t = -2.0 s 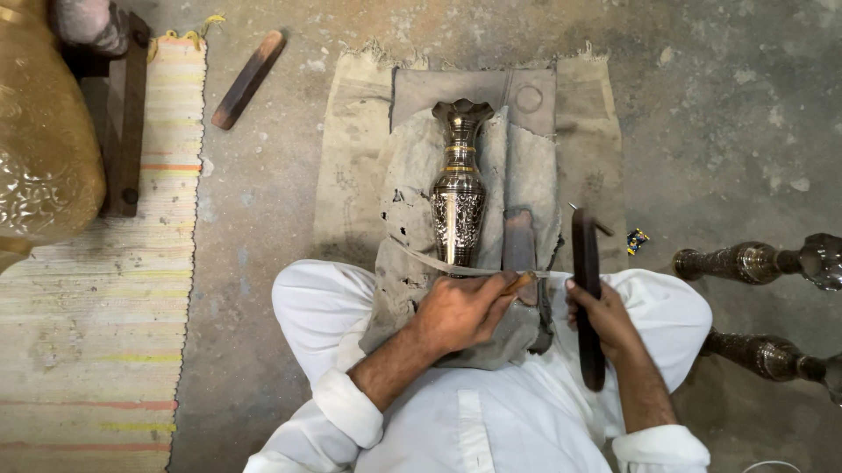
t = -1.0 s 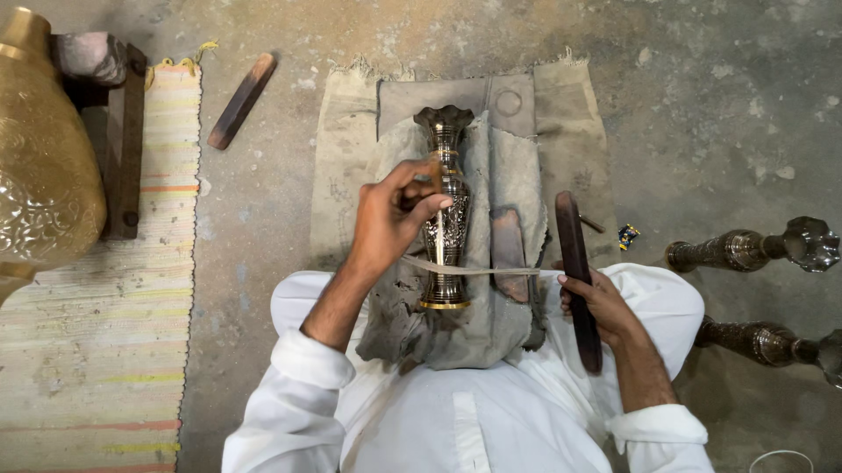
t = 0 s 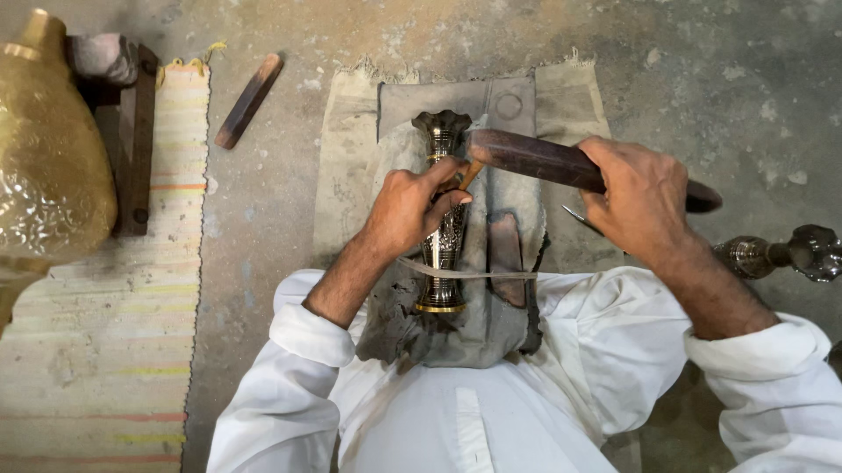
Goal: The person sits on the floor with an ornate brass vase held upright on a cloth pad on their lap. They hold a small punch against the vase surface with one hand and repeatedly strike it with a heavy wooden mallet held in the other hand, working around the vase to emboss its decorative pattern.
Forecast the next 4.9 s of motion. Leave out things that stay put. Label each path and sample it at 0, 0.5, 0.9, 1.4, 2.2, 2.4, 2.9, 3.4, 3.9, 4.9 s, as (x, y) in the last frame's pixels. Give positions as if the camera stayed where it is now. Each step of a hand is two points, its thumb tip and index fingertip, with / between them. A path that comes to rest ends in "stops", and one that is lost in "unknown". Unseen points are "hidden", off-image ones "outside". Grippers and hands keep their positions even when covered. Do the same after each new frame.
long dark wooden mallet stick: (595, 169) (598, 150) (608, 182) (575, 165) (565, 110) (552, 105) (585, 110) (593, 115) (589, 116) (578, 101)
small orange-brown punch: (468, 176) (472, 177) (451, 173) (422, 202) (432, 201) (432, 200) (434, 200) (438, 197) (441, 193) (448, 192)
left hand: (470, 198)/(464, 168) (472, 198)/(468, 168) (459, 190)/(453, 158) (446, 205)/(421, 190) (453, 201)/(429, 189) (455, 203)/(430, 188) (456, 203)/(432, 190) (457, 204)/(435, 188) (459, 204)/(438, 182) (459, 206)/(440, 179)
right hand: (584, 180)/(588, 155) (597, 176)/(605, 154) (596, 196)/(602, 175) (560, 178)/(562, 157) (541, 118)/(543, 99) (555, 125)/(543, 93) (568, 123)/(552, 105) (568, 132)/(559, 107) (573, 133)/(566, 109) (562, 125)/(571, 101)

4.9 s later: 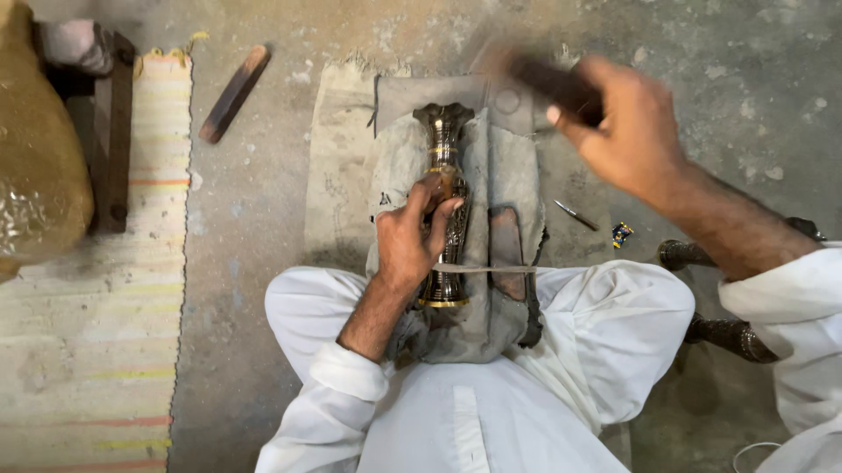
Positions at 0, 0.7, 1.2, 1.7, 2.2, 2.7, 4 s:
long dark wooden mallet stick: (575, 96) (582, 101) (597, 94) (607, 136) (613, 143) (581, 165) (587, 207)
left hand: (456, 200)/(437, 173) (457, 202)/(441, 171) (458, 202)/(444, 173) (457, 202)/(447, 173) (458, 204)/(446, 174) (454, 201)/(439, 171) (460, 209)/(458, 169)
right hand: (559, 120)/(569, 96) (565, 129)/(579, 112) (572, 136)/(579, 117) (588, 144)/(587, 123) (598, 148)/(598, 130) (559, 191)/(575, 174) (566, 225)/(583, 201)

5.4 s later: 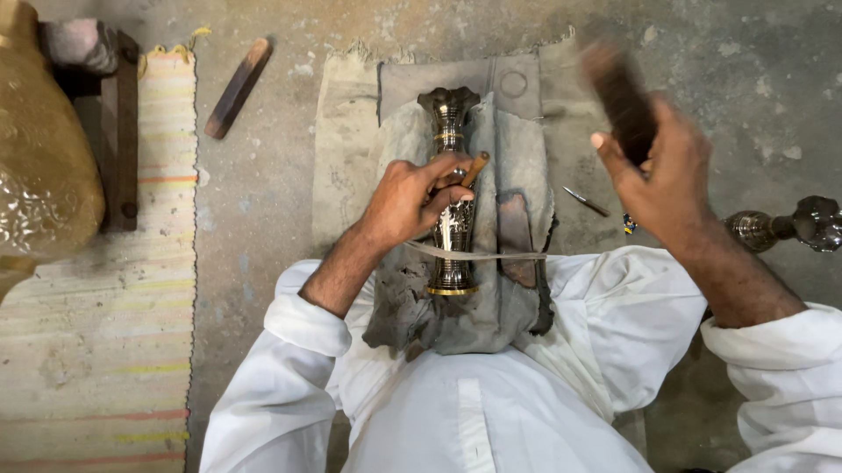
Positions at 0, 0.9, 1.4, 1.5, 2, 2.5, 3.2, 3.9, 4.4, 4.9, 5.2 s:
long dark wooden mallet stick: (634, 125) (620, 149) (619, 149) (647, 123) (638, 137) (629, 171) (568, 214) (612, 148) (620, 148) (615, 155) (614, 152)
small orange-brown punch: (472, 172) (467, 172) (467, 171) (470, 171) (472, 173) (460, 166) (477, 152) (484, 154) stops
left hand: (469, 195)/(469, 161) (464, 193)/(465, 156) (462, 192)/(465, 157) (463, 193)/(466, 158) (464, 195)/(467, 160) (454, 181)/(456, 155) (474, 177)/(475, 143) (482, 176)/(478, 145) (481, 175)/(479, 145) stops
right hand: (601, 150)/(620, 131) (607, 157)/(602, 132) (603, 157)/(606, 133) (605, 145)/(628, 123) (609, 160)/(615, 133) (609, 188)/(600, 150) (547, 236)/(554, 222) (597, 163)/(606, 141) (599, 157)/(610, 139) stops

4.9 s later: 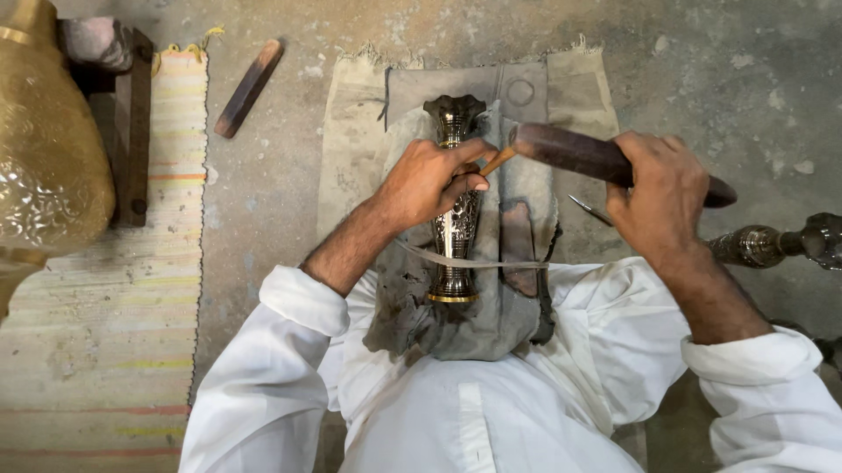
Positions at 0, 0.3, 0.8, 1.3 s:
long dark wooden mallet stick: (622, 166) (621, 162) (647, 152) (625, 137)
small orange-brown punch: (493, 163) (494, 163) (495, 167) (474, 159)
left hand: (489, 183)/(489, 153) (490, 184)/(491, 153) (489, 188)/(492, 158) (472, 181)/(468, 145)
right hand: (606, 167)/(618, 149) (609, 171)/(623, 152) (614, 168)/(634, 151) (612, 145)/(617, 119)

